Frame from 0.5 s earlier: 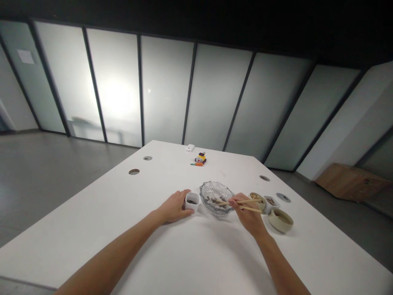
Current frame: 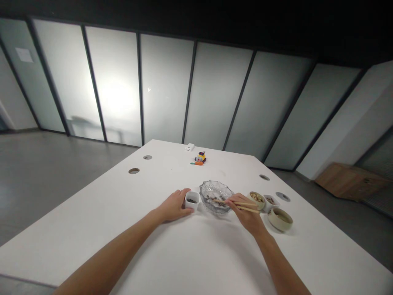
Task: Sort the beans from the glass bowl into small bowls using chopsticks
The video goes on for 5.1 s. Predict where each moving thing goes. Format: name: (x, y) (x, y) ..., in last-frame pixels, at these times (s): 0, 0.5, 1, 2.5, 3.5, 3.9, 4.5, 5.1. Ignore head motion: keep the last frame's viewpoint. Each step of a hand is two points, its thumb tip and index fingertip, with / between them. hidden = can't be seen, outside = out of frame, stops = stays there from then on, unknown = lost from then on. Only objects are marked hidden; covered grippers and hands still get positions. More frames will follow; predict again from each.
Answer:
right hand: (226, 200)/(225, 205) (230, 196)/(225, 195) (227, 198)/(226, 203) (221, 201)/(220, 206) (228, 196)/(227, 198) (222, 198)/(221, 202) stops

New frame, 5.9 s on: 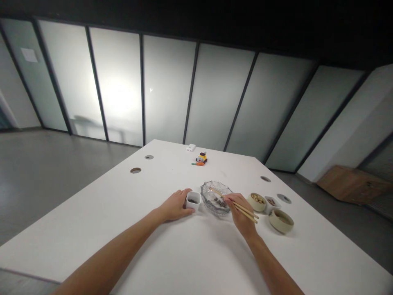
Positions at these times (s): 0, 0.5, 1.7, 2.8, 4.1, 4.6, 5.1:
pair of wooden chopsticks: (235, 204) (242, 203) (243, 202) (229, 206) stops
right hand: (226, 198)/(223, 201) (232, 197)/(231, 202) (234, 195)/(231, 196) (222, 201)/(219, 206) stops

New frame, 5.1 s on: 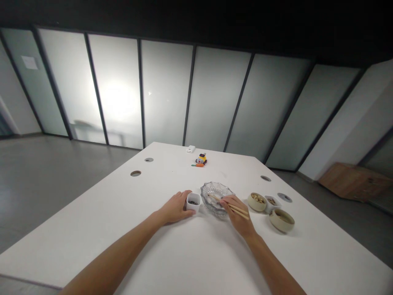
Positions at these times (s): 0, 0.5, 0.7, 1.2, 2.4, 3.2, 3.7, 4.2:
pair of wooden chopsticks: (231, 206) (238, 204) (245, 202) (244, 201) (241, 202) (232, 206) (242, 199) (240, 202)
right hand: (222, 201)/(220, 205) (230, 197)/(226, 200) (239, 195)/(236, 195) (237, 195)/(234, 195) (235, 196)/(233, 201) (226, 199)/(221, 203) (237, 194)/(236, 200) (233, 197)/(231, 202)

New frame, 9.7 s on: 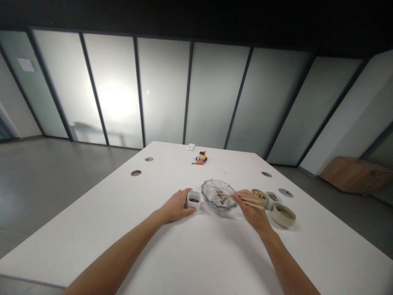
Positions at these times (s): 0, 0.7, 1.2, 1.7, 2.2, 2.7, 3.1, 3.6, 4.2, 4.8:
pair of wooden chopsticks: (242, 200) (241, 200) (238, 200) (237, 202) (237, 200) (236, 200) (237, 200) (237, 201) (238, 198) (202, 176)
right hand: (233, 195)/(231, 199) (231, 196)/(229, 198) (229, 196)/(227, 200) (228, 195)/(224, 198) (229, 196)/(227, 198) (229, 196)/(227, 197) (230, 195)/(227, 198) (228, 197)/(227, 200) (226, 188)/(223, 194) (194, 174)/(198, 179)

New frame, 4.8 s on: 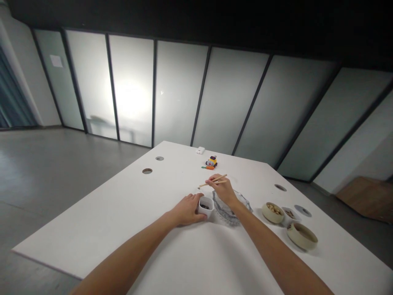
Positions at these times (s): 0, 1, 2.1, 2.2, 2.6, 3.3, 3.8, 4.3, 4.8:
pair of wooden chopsticks: (213, 181) (217, 184) (215, 183) (215, 184) (217, 183) (217, 189) (218, 191) (248, 195) (259, 212)
right hand: (205, 178)/(208, 183) (210, 180)/(213, 186) (207, 180)/(210, 186) (207, 181)/(209, 186) (209, 179)/(211, 184) (208, 184)/(209, 190) (211, 185)/(210, 192) (237, 189)/(235, 194) (250, 206)/(247, 211)

